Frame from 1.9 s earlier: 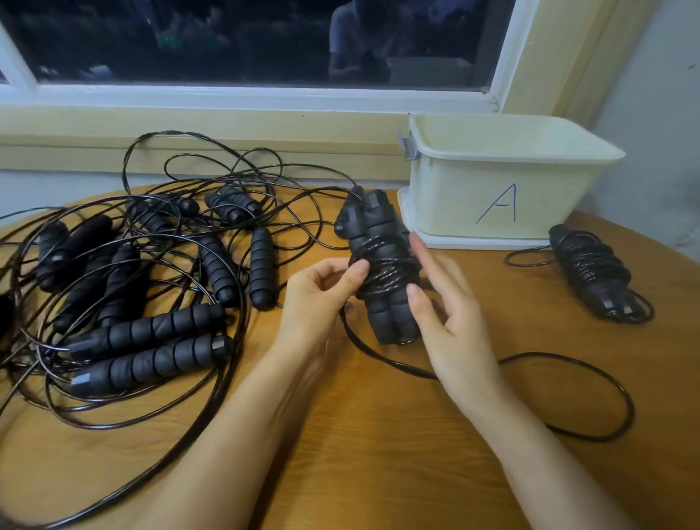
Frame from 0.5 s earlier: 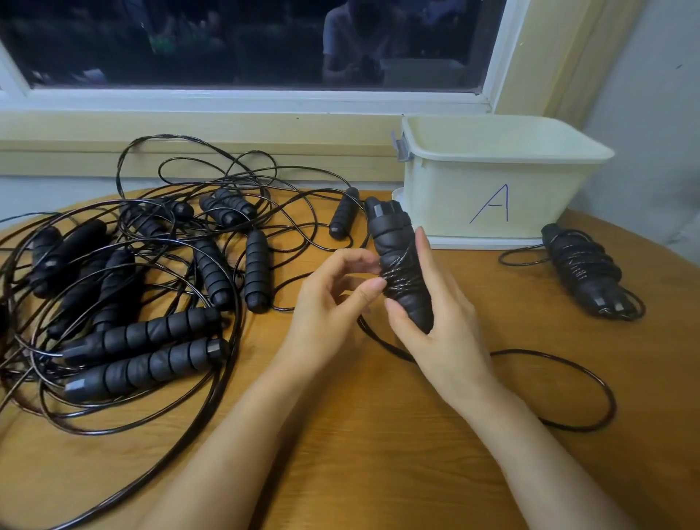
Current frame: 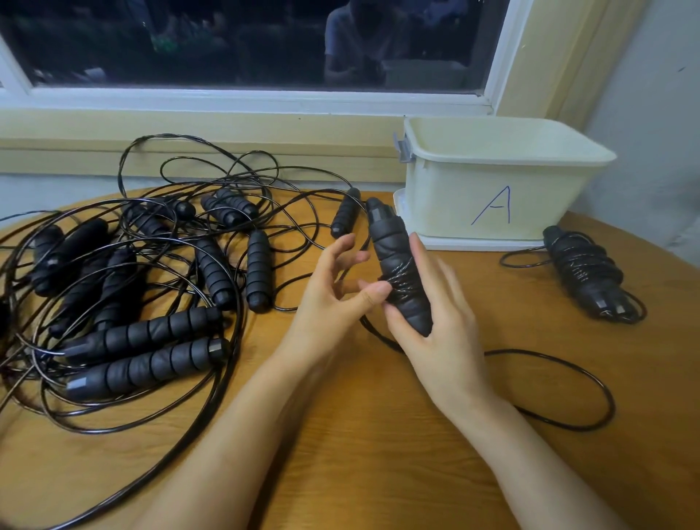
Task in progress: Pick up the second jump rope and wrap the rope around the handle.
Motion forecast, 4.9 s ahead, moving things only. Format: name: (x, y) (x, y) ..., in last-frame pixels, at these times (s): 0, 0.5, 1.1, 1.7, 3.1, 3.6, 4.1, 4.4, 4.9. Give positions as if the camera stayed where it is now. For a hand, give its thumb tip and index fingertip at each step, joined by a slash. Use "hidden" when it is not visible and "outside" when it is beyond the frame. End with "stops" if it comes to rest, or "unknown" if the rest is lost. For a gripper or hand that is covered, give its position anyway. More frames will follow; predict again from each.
black jump rope with foam handles: (400, 270) (390, 272) (393, 284) (395, 278) (388, 267) (395, 269) (386, 275) (387, 277) (399, 274)
left hand: (386, 288)/(363, 232) (400, 289)/(368, 226) (374, 275)/(357, 235) (383, 277)/(362, 230) (369, 272)/(352, 230) (378, 276)/(361, 226) (374, 278)/(352, 234) (372, 272)/(354, 225) (382, 282)/(368, 224)
right hand: (383, 303)/(413, 234) (374, 308)/(404, 239) (391, 296)/(406, 236) (418, 285)/(419, 237) (385, 302)/(413, 237) (390, 295)/(420, 237) (404, 289)/(406, 242) (374, 310)/(405, 238) (370, 316)/(426, 235)

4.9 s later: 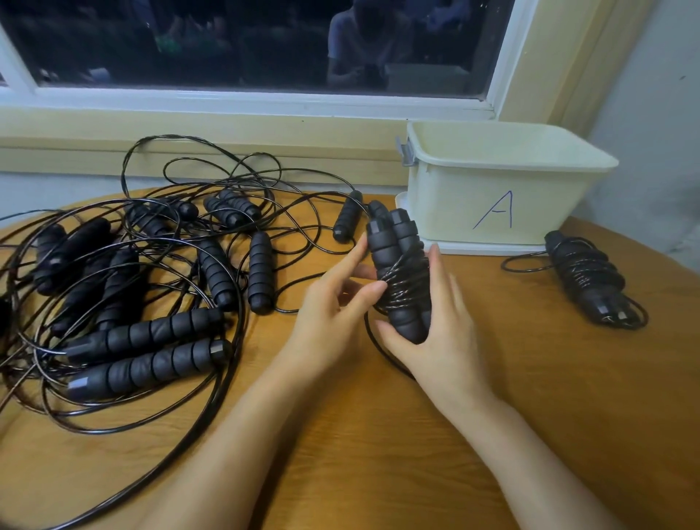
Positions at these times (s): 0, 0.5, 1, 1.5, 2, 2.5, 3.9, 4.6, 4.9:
black jump rope with foam handles: (401, 278) (403, 271) (394, 283) (401, 281) (396, 280) (382, 288) (384, 286) (396, 280) (387, 289)
left hand: (385, 286)/(371, 228) (382, 268)/(366, 214) (378, 278)/(373, 238) (383, 289)/(372, 232) (364, 271)/(360, 231) (366, 272)/(346, 244) (371, 281)/(356, 253) (372, 279)/(366, 238) (366, 276)/(362, 249)
right hand: (372, 319)/(429, 239) (383, 308)/(420, 239) (372, 314)/(409, 238) (386, 305)/(411, 242) (400, 294)/(407, 240) (411, 289)/(401, 249) (384, 308)/(411, 248) (381, 306)/(398, 250) (382, 306)/(391, 251)

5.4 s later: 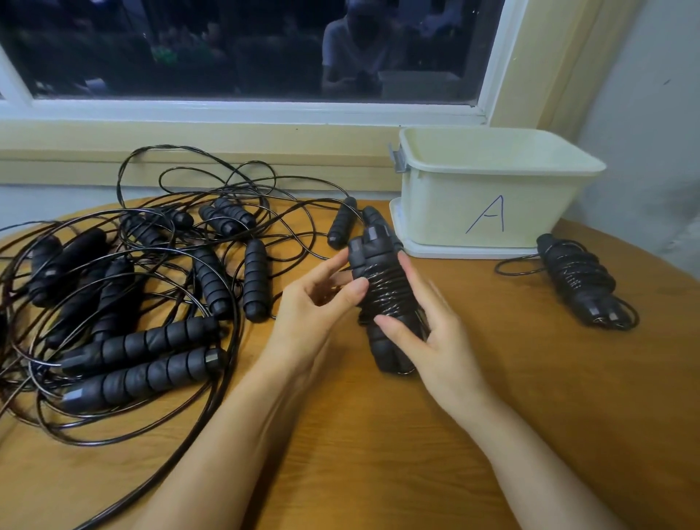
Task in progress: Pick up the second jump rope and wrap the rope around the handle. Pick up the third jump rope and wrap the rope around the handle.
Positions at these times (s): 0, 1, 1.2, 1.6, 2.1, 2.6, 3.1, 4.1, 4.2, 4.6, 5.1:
black jump rope with foam handles: (386, 295) (394, 298) (401, 296) (379, 303) (360, 315) (398, 300) (373, 317) (521, 264) (519, 263) (530, 283) (530, 283)
black jump rope with foam handles: (345, 222) (345, 222) (345, 222) (345, 222) (345, 222) (345, 222) (345, 222) (345, 222) (345, 222) (363, 223) (363, 227)
left hand: (363, 287)/(351, 245) (398, 304)/(384, 259) (386, 292)/(376, 291) (345, 266)/(356, 286) (332, 266)/(346, 269) (366, 273)/(387, 289) (349, 273)/(364, 265) (355, 290)/(353, 266) (355, 290)/(352, 269) (357, 253)/(354, 236) (350, 235)/(349, 217)
right hand: (376, 317)/(397, 249) (368, 334)/(402, 257) (371, 331)/(406, 260) (358, 344)/(378, 266) (345, 354)/(362, 273) (364, 322)/(403, 247) (346, 360)/(377, 264) (494, 273)/(530, 233) (487, 274)/(530, 234) (399, 244)/(397, 215) (383, 245)/(380, 228)

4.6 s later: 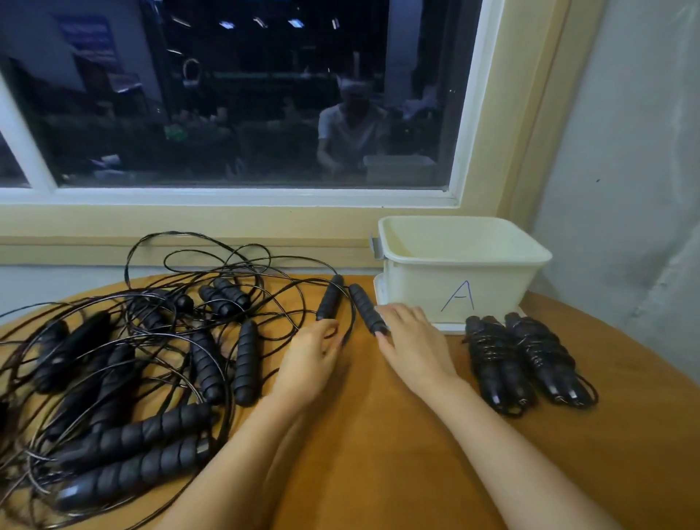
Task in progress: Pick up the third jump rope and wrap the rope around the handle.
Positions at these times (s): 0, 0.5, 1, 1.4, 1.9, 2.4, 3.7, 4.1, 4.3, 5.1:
black jump rope with foam handles: (348, 304) (349, 304) (352, 315) (356, 315) (353, 470) (353, 464) (365, 502) (365, 493) (365, 492) (360, 501)
left hand: (341, 336)/(339, 319) (337, 314)/(336, 297) (321, 320)/(327, 285) (345, 307)/(327, 322) (321, 513)/(319, 499) outside/(331, 450) outside/(366, 473) outside/(364, 470) outside/(363, 470) outside/(346, 481)
right hand: (377, 328)/(376, 301) (366, 324)/(364, 306) (380, 331)/(380, 305) (380, 336)/(381, 308) outside (426, 486)/(403, 452) (465, 515)/outside (497, 512)/(500, 503) (510, 506)/(536, 503) outside/(423, 479)

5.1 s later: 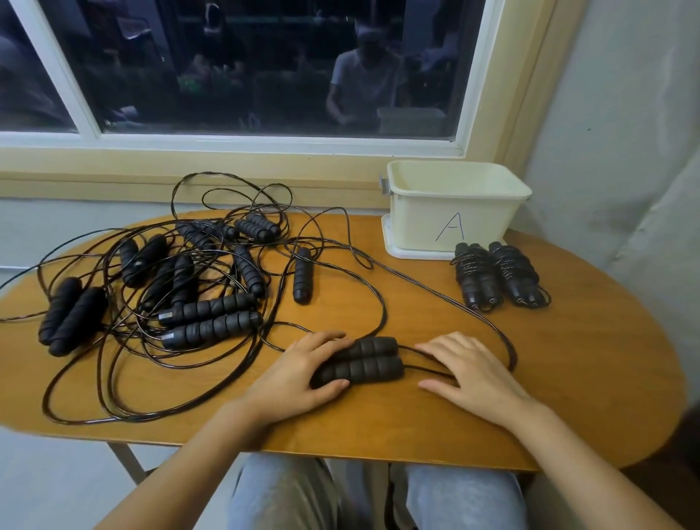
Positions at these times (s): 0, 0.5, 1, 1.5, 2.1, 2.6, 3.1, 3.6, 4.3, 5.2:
black jump rope with foam handles: (364, 361) (364, 363) (368, 352) (367, 353) (369, 354) (368, 351) (373, 332) (373, 322) (373, 282) (376, 296)
left hand: (349, 381)/(355, 336) (340, 386)/(348, 346) (349, 374)/(360, 342) (376, 407)/(359, 341) (351, 382)/(357, 340) (350, 374)/(347, 333) (347, 358)/(354, 310) (351, 343)/(341, 311) (360, 309)/(352, 249) (386, 321)/(363, 268)
right hand: (416, 379)/(409, 339) (435, 371)/(451, 370) (377, 425)/(399, 432) (349, 447)/(352, 432) (417, 411)/(424, 406) (427, 380)/(423, 381) (419, 345)/(430, 358) (368, 287)/(375, 309) (365, 318)/(359, 303) (364, 344)/(360, 325)

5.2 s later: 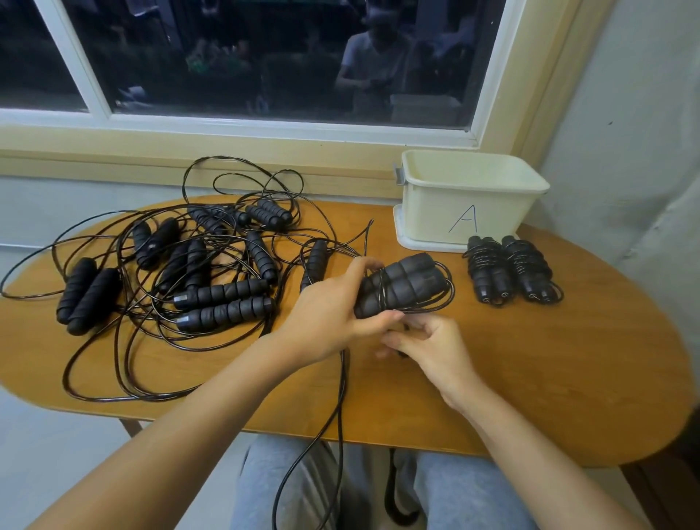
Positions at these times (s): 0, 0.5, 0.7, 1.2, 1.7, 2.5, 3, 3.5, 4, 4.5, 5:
black jump rope with foam handles: (394, 286) (380, 252) (374, 245) (409, 325) (378, 279) (373, 265) (402, 318) (371, 283) (380, 278) (380, 295) (400, 269)
left hand: (404, 311)/(381, 258) (386, 274)/(367, 226) (380, 266)/(363, 220) (413, 343)/(397, 289) (388, 296)/(360, 242) (384, 283)/(361, 261) (406, 337)/(397, 292) (372, 311)/(344, 271) (395, 313)/(370, 249) (400, 314)/(375, 297) (403, 294)/(388, 251)
right hand: (379, 333)/(376, 314) (430, 325)/(435, 340) (451, 313)/(452, 334) (413, 253)/(425, 271) (398, 280)/(392, 303) (399, 332)/(405, 345) (428, 286)/(449, 304) (396, 285)/(390, 306) (386, 313)/(383, 316) (394, 316)/(376, 269) (411, 284)/(407, 263)

